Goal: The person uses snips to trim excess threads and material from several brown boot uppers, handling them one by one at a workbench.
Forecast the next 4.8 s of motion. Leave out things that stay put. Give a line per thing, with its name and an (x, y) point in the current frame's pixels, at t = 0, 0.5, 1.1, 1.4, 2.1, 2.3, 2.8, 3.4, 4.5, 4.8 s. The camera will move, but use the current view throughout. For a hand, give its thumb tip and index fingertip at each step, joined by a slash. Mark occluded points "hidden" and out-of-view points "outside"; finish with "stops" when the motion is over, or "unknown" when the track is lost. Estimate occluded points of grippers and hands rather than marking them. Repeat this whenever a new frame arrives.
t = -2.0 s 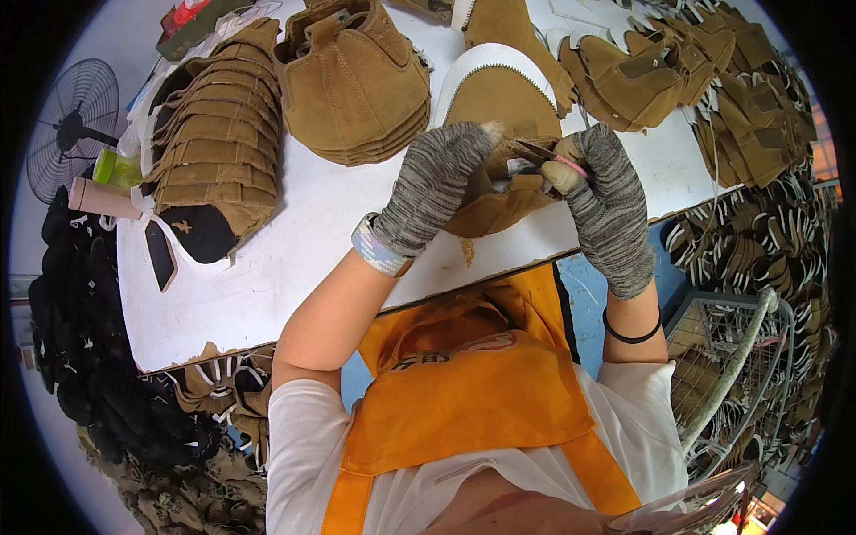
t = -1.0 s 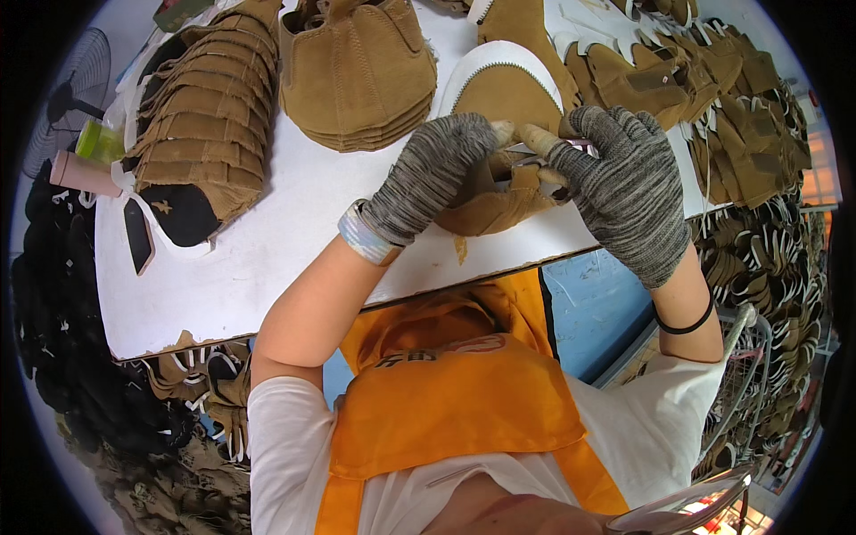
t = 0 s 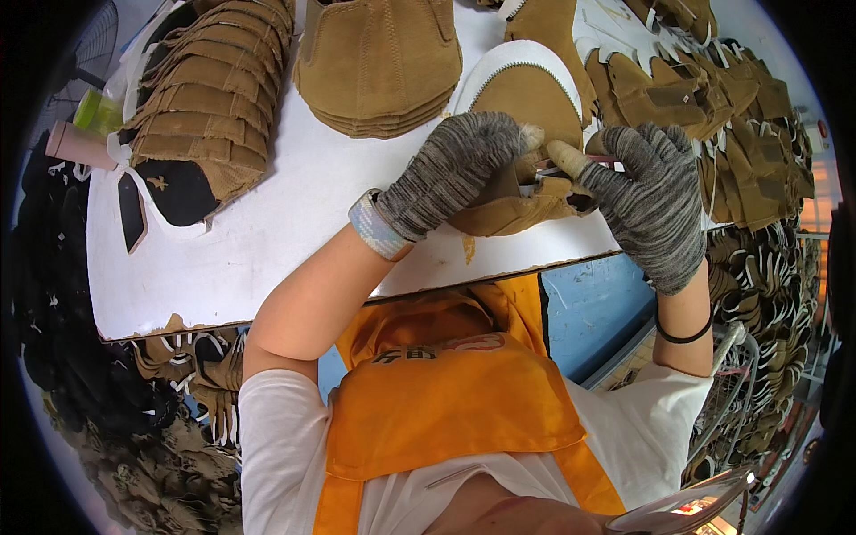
pink-handled metal snips: (598, 159) (596, 157) (599, 149) (576, 184) (575, 170) (604, 174) (611, 157) (603, 170) (631, 177) (667, 205)
brown boot upper with white toe edge: (522, 134) (522, 133) (528, 135) (526, 134) (527, 133) (533, 130) (527, 130) (542, 133) (544, 143) (542, 142)
left hand: (510, 150)/(532, 141) (506, 154)/(531, 137) (511, 154)/(533, 137) (511, 164)/(528, 140) (512, 156)/(534, 127) (532, 138)/(540, 116) (537, 160)/(542, 117) (538, 166)/(546, 142) (529, 135)/(543, 130) (501, 119)/(502, 120)
right hand: (592, 173)/(560, 146) (587, 170)/(558, 147) (613, 171)/(609, 137) (551, 185)/(559, 144) (567, 151)/(563, 116) (580, 161)/(570, 123) (584, 153)/(571, 113) (615, 200)/(634, 159) (617, 203)/(635, 149) (630, 204)/(639, 159)

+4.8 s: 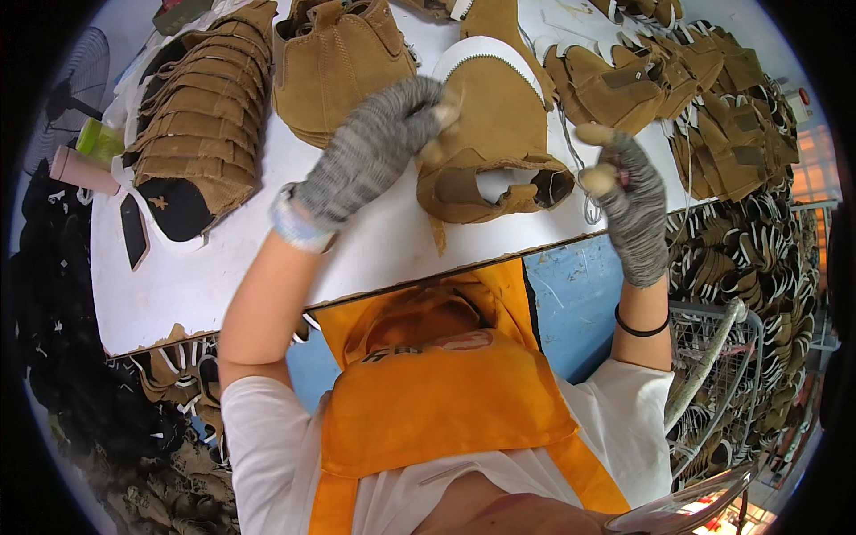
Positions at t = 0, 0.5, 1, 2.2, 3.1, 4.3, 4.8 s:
pink-handled metal snips: (622, 177) (582, 189) (656, 199) (587, 199) (650, 213) (595, 240) (582, 244)
brown boot upper with white toe edge: (492, 134) (500, 140) (528, 157) (540, 112) (527, 93) (485, 94) (483, 94)
left hand: (451, 118)/(456, 119) (440, 225)/(421, 193) (436, 194)/(444, 226) (572, 179)/(558, 158) (542, 161)/(535, 139) (431, 123)/(462, 103) (429, 123)/(459, 100)
right hand: (583, 180)/(590, 138) (552, 184)/(569, 146) (642, 182)/(623, 166) (577, 205)/(581, 198) (623, 202)/(633, 184) (558, 230)/(583, 193) (549, 232)/(581, 205)

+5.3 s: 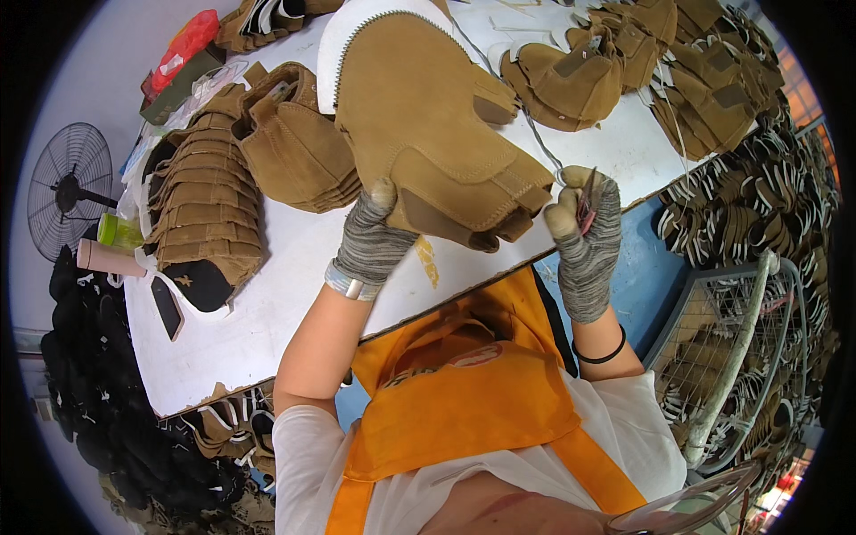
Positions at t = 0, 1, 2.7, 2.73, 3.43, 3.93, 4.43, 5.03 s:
pink-handled metal snips: (586, 206) (535, 163) (378, 90) (379, 88) (469, 107) (520, 124) (524, 124) (491, 155)
brown boot upper with white toe edge: (421, 128) (391, 116) (283, 105) (284, 102) (304, 117) (315, 116) (301, 123) (301, 123)
brown boot upper with white toe edge: (492, 98) (492, 98) (492, 98) (492, 98) (492, 98) (492, 98) (450, 67) (467, 83)
left hand: (379, 180)/(414, 142) (293, 163)/(352, 119) (228, 159)/(245, 150) (232, 157)/(248, 148) (315, 96)/(279, 53) (305, 107)/(285, 63) (446, 118)/(430, 110) (422, 101)/(444, 91)
right hand: (545, 205)/(566, 178) (496, 162)/(474, 163) (366, 76)/(356, 73) (367, 79)/(358, 79) (429, 184)/(425, 166) (487, 135)/(512, 114) (502, 124)/(520, 109) (489, 174)/(498, 164)

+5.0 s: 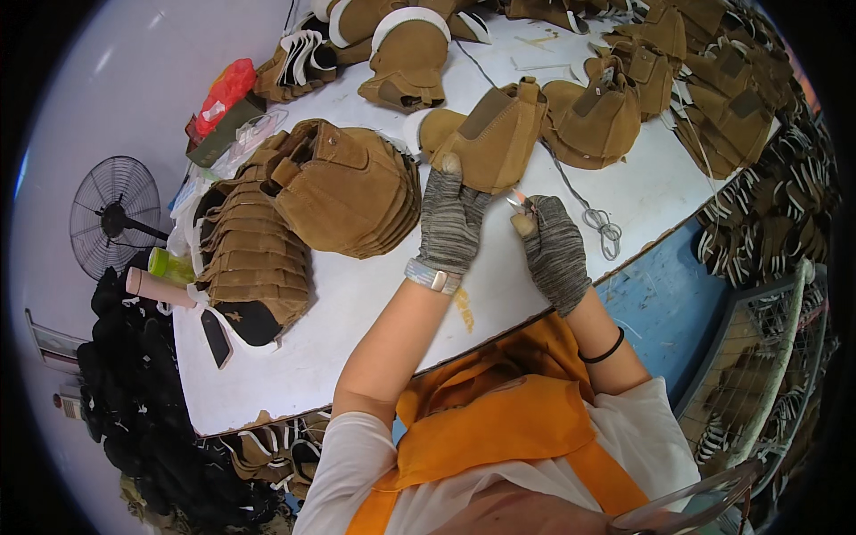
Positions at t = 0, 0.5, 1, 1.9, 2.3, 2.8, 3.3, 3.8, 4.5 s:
pink-handled metal snips: (519, 203) (506, 201) (567, 184) (595, 196) (598, 238) (655, 259) (613, 225) (650, 215) (668, 231)
brown boot upper with white toe edge: (490, 136) (493, 140) (493, 139) (460, 158) (449, 163) (468, 163) (488, 172) (498, 181) (482, 174)
left hand: (450, 157)/(470, 144) (453, 162)/(480, 150) (443, 162)/(476, 144) (484, 236)/(485, 189) (449, 218)/(470, 180) (454, 221)/(477, 199) (443, 212)/(479, 195) (434, 214)/(477, 191) (447, 216)/(475, 197)
right hand: (518, 221)/(527, 211) (503, 217)/(512, 214) (558, 198)/(558, 195) (598, 201)/(577, 203) (571, 236)/(570, 198) (622, 255)/(617, 214) (583, 230)/(586, 178) (619, 212)/(608, 196) (633, 219)/(642, 201)

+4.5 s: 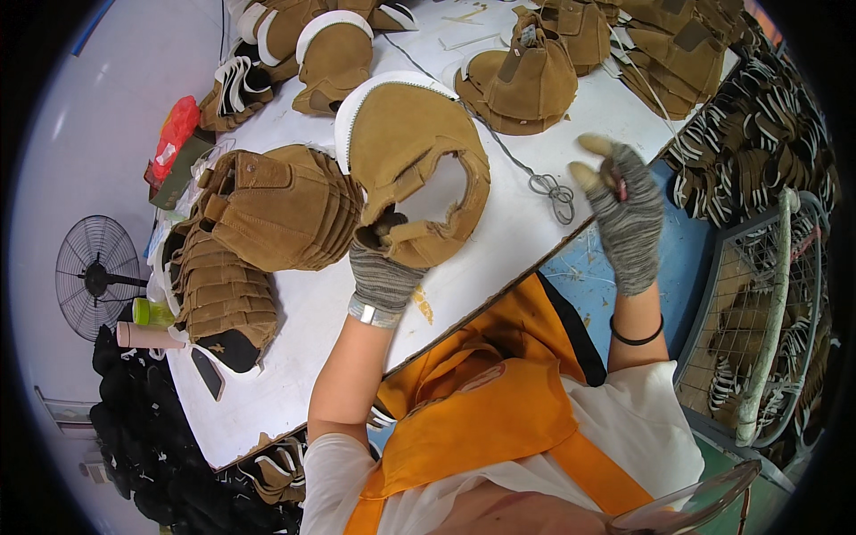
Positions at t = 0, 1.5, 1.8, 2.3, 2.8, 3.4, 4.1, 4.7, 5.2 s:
pink-handled metal snips: (617, 182) (480, 190) (460, 179) (465, 172) (466, 172) (517, 172) (499, 175) (497, 193) (505, 205)
brown boot upper with white toe edge: (412, 163) (417, 186) (411, 184) (415, 186) (418, 187) (434, 199) (433, 205) (446, 199) (448, 202)
left hand: (383, 212)/(409, 187) (366, 207)/(394, 179) (378, 209)/(401, 180) (416, 216)/(411, 185) (432, 223)/(416, 189) (377, 207)/(408, 180) (428, 234)/(397, 200) (466, 209)/(445, 193) (462, 196)/(435, 196)
right hand: (574, 177)/(582, 155) (472, 207)/(480, 181) (454, 195)/(463, 181) (459, 186)/(468, 173) (471, 193)/(465, 180) (477, 162)/(479, 128) (472, 189)/(468, 160) (502, 207)/(494, 207) (505, 220)/(501, 217)

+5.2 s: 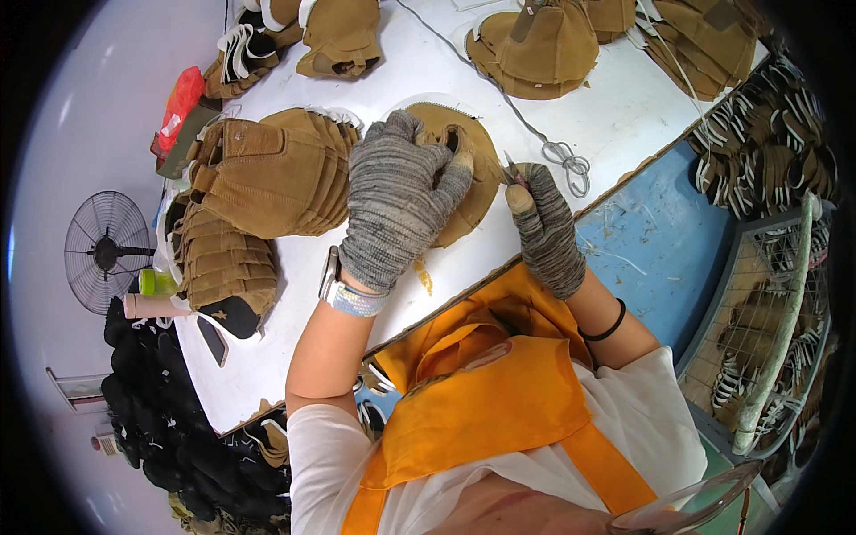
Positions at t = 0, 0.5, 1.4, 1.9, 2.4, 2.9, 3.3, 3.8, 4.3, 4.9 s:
pink-handled metal snips: (511, 173) (477, 183) (482, 169) (498, 181) (551, 171) (469, 177) (469, 179) (491, 170) (546, 172) (486, 199)
left hand: (463, 161)/(434, 161) (440, 149)/(431, 131) (449, 152)/(444, 131) (452, 164)/(450, 144) (451, 160)/(443, 133) (432, 146)/(434, 130) (435, 151)/(436, 131) (445, 158)/(438, 132) (433, 164)/(426, 132) (402, 124)/(414, 127)
right hand: (509, 189)/(507, 185) (475, 202)/(484, 185) (484, 184)/(485, 180) (475, 190)/(486, 176) (526, 157)/(528, 152) (467, 194)/(481, 184) (468, 193)/(477, 186) (495, 182)/(492, 172) (518, 164)/(519, 147) (464, 206)/(463, 182)

